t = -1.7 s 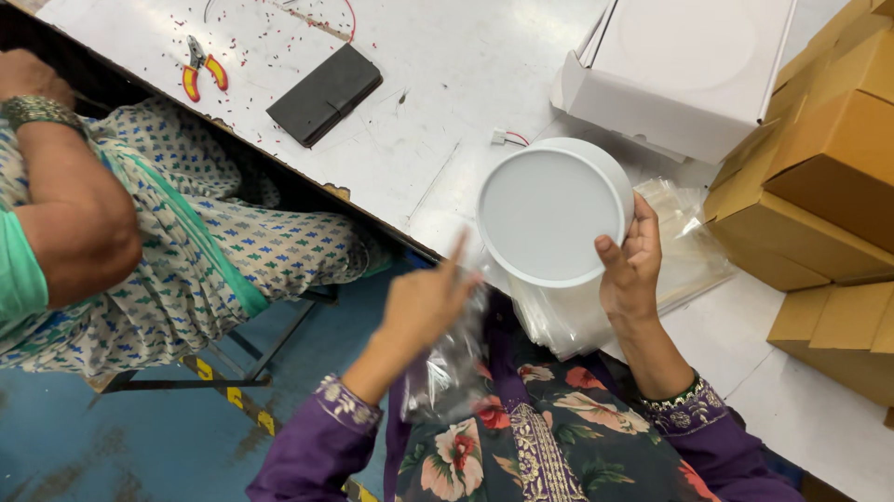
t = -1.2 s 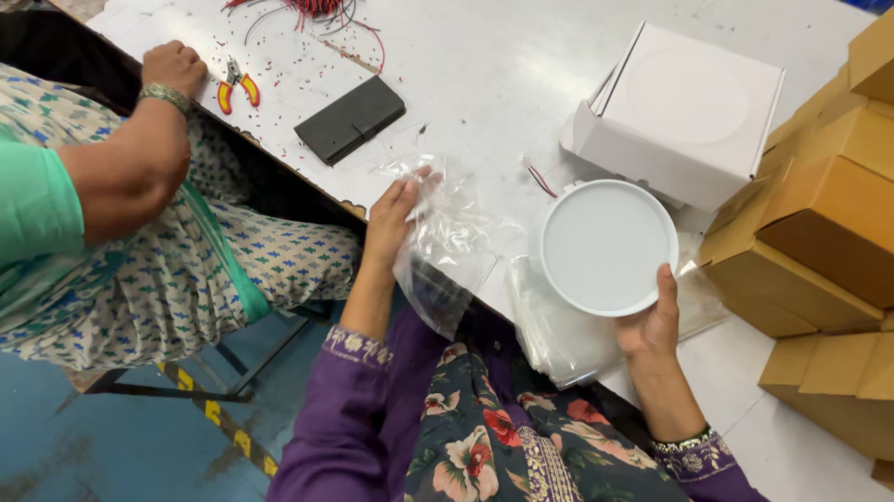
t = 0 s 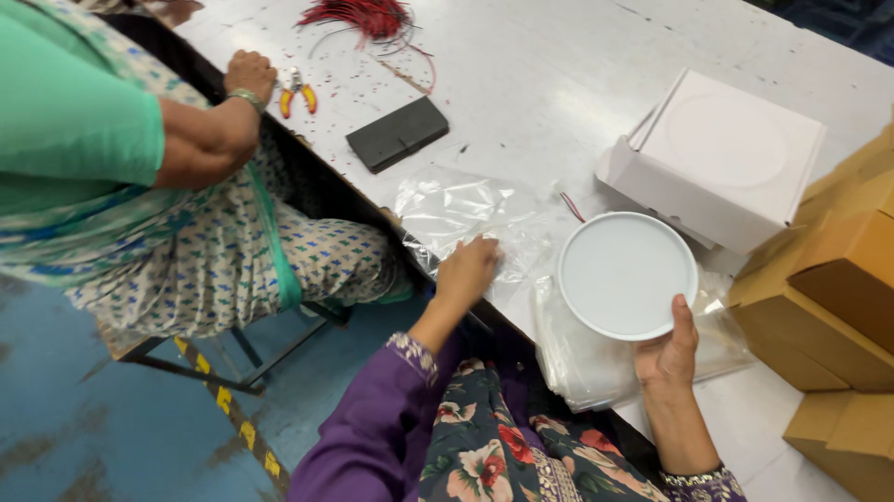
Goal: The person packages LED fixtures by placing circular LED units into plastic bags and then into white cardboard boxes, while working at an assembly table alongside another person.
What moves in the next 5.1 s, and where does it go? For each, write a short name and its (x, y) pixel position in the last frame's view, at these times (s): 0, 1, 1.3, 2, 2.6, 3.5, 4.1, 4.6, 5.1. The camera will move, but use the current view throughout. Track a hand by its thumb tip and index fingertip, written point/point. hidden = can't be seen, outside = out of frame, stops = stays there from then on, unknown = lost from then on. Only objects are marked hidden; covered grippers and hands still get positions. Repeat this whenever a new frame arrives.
round white LED fixture with wired driver: (627, 276) (557, 294) (563, 275) (559, 278) (524, 312) (545, 295) (534, 304) (536, 291) (538, 283)
clear plastic bag: (464, 226) (549, 232) (529, 206) (474, 194) (470, 190) (480, 211) (524, 211) (472, 248) (484, 221)
left hand: (502, 261)/(500, 251) (535, 215)/(549, 215) (502, 223)/(514, 211) (506, 217)/(523, 208) (528, 246)/(548, 241) (500, 268)/(510, 259) (501, 254)/(506, 245) (469, 294)/(470, 282) (473, 237)/(477, 236)
right hand: (679, 298)/(667, 280) (619, 273)/(592, 260) (625, 268)/(604, 254) (624, 271)/(601, 258) (583, 269)/(570, 253) (605, 266)/(598, 246) (595, 268)/(579, 255) (591, 258)/(583, 250) (593, 257)/(584, 244)

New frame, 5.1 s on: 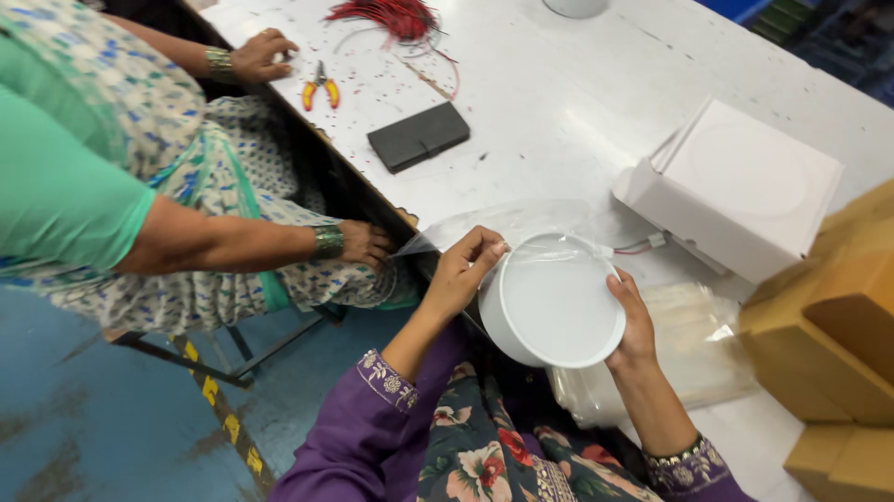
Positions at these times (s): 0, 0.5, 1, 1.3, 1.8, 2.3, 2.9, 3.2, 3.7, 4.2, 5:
round white LED fixture with wired driver: (553, 300) (568, 291) (567, 283) (586, 276) (610, 266) (643, 267) (653, 282) (575, 334) (583, 294) (606, 298) (662, 327)
clear plastic bag: (510, 234) (527, 239) (533, 198) (543, 199) (535, 221) (539, 219) (514, 221) (554, 189) (544, 205) (487, 200) (433, 224)
left hand: (499, 249)/(501, 249) (507, 279)/(510, 272) (514, 210)/(519, 217) (526, 200)/(520, 178) (526, 225)/(487, 209) (505, 209)/(511, 209) (490, 178)/(474, 165) (546, 187)/(537, 173) (549, 244)/(566, 220) (461, 173)/(466, 168) (469, 227)/(476, 217)
right hand: (611, 279)/(601, 266) (623, 276)/(614, 262) (613, 270)/(580, 264) (622, 272)/(591, 263) (632, 275)/(597, 267) (654, 270)/(607, 243) (667, 279)/(615, 250) (635, 309)/(580, 299) (649, 292)/(612, 269) (676, 291)/(644, 267) (629, 413)/(614, 398)

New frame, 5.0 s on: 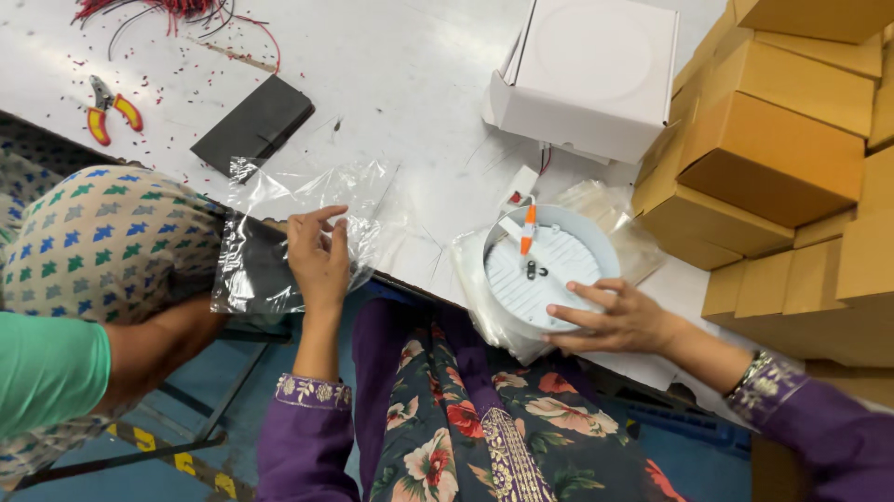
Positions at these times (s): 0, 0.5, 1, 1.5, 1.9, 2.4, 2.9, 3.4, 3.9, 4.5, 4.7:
clear plastic bag: (300, 234) (355, 209) (348, 247) (391, 267) (390, 260) (384, 254) (392, 257) (401, 237) (423, 193) (415, 203) (423, 184)
left hand: (343, 221)/(345, 208) (377, 245)/(395, 241) (400, 265)/(419, 259) (517, 271)/(504, 255) (498, 260)/(494, 247) (507, 294)/(509, 274) (517, 282)/(514, 262) (520, 296)/(522, 218) (516, 277)/(528, 224) stops
right hand: (563, 343)/(544, 337) (557, 178)/(533, 166) (586, 173)/(595, 142) (596, 275)/(607, 239) (561, 308)/(562, 292) (547, 316)/(544, 304) (539, 308)/(541, 285) (553, 296)/(550, 273) (545, 304)/(562, 255) stops

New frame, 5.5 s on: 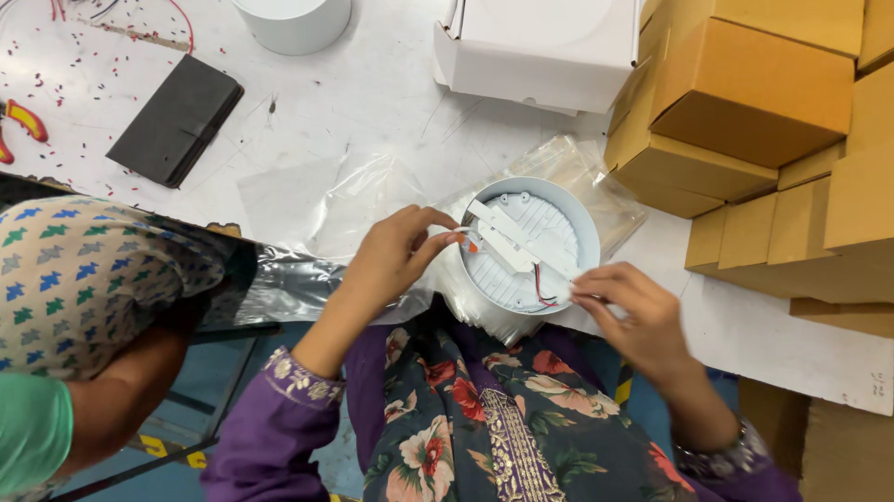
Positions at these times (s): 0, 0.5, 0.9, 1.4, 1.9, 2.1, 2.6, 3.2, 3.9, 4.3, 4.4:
round white LED fixture with wired driver: (529, 247) (529, 247) (529, 251) (598, 232) (536, 264) (527, 266) (527, 261) (524, 254) stops
clear plastic bag: (335, 237) (343, 225) (300, 167) (424, 238) (395, 213) (392, 226) (390, 211) (460, 197) (425, 201) (428, 194) (432, 205)
left hand: (455, 239)/(451, 227) (485, 278)/(476, 266) (373, 198)/(380, 161) (451, 177)/(432, 175) (478, 191)/(481, 195) (506, 191)/(497, 192) (508, 207)/(502, 183) (451, 222)/(448, 221) (451, 216)/(465, 186) (481, 281)/(502, 265) (465, 264)/(490, 243)
right hand: (574, 303)/(576, 288) (538, 280)/(543, 246) (537, 273)/(529, 234) (618, 257)/(623, 214) (541, 281)/(527, 251) (538, 284)/(519, 257) (535, 283)/(544, 219) (536, 273)/(555, 215) (528, 263)/(552, 198) (519, 272)/(522, 241) (523, 269)/(530, 238)

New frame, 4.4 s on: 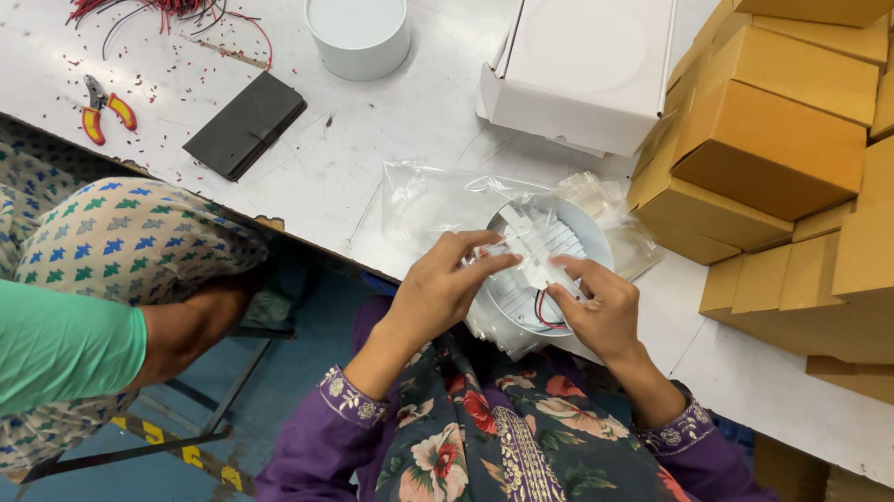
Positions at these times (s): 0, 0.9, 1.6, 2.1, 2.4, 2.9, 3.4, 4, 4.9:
round white LED fixture with wired driver: (545, 266) (534, 282) (535, 303) (529, 317) (544, 311) (547, 257) (566, 268) (583, 259) (557, 257)
clear plastic bag: (468, 216) (555, 233) (583, 262) (563, 247) (595, 194) (574, 186) (583, 179) (552, 185) (601, 192)
left hand: (494, 272)/(519, 253) (474, 276)/(473, 259) (473, 273)/(462, 263) (457, 237)/(475, 226) (478, 249)/(472, 240) (491, 288)/(490, 282) (470, 225)/(475, 227) (491, 244)/(490, 238) (515, 339)/(522, 337)
right hand: (548, 287)/(557, 257) (556, 298)/(555, 276) (568, 307)/(591, 309) (570, 322)/(565, 308) (593, 303)/(595, 294) (591, 261)/(594, 253) (599, 263)/(594, 257) (610, 255)/(603, 252) (595, 269)/(592, 238)

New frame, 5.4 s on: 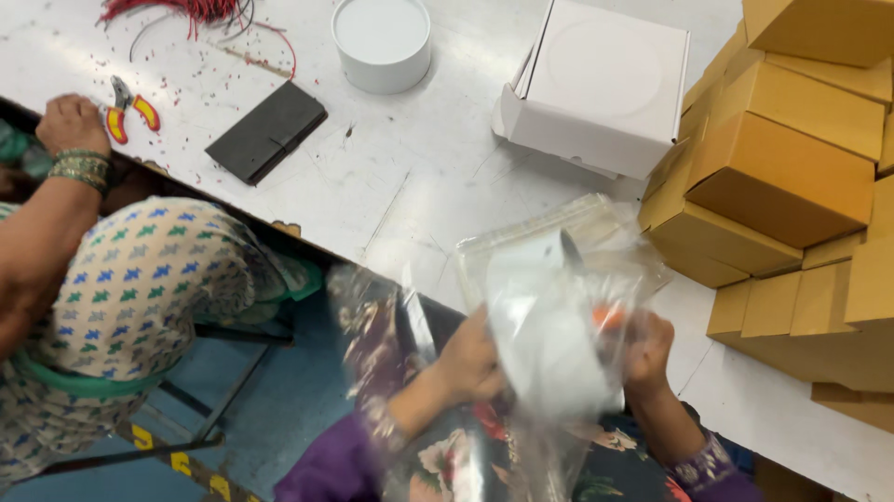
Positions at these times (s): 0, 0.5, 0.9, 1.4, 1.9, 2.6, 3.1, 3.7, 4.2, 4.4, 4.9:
round white LED fixture with wired driver: (555, 329) (527, 400) (516, 404) (487, 362) (555, 250) (559, 230) (617, 232) (614, 195) (676, 220) (686, 214) (709, 168)
clear plastic bag: (489, 356) (446, 430) (459, 426) (426, 279) (595, 213) (576, 211) (621, 230) (626, 206) (687, 227) (688, 227) (696, 200)
left hand: (512, 357)/(524, 329) (450, 380)/(447, 334) (470, 319)/(461, 321) (567, 318)/(564, 324) (493, 295)/(479, 278) (578, 333)/(573, 323) (586, 360)/(570, 317) (591, 341)/(593, 337) (582, 323)/(531, 253) (547, 263)/(533, 264) (599, 330)/(581, 330)
right hand: (617, 325)/(598, 319) (578, 412)/(564, 387) (567, 418)/(553, 390) (563, 371)/(572, 372) (569, 263)/(579, 258) (591, 261)/(598, 258) (660, 264)/(646, 236) (572, 253)/(592, 225) (565, 261)/(587, 228) (580, 252)/(607, 216) (651, 203)/(683, 169)

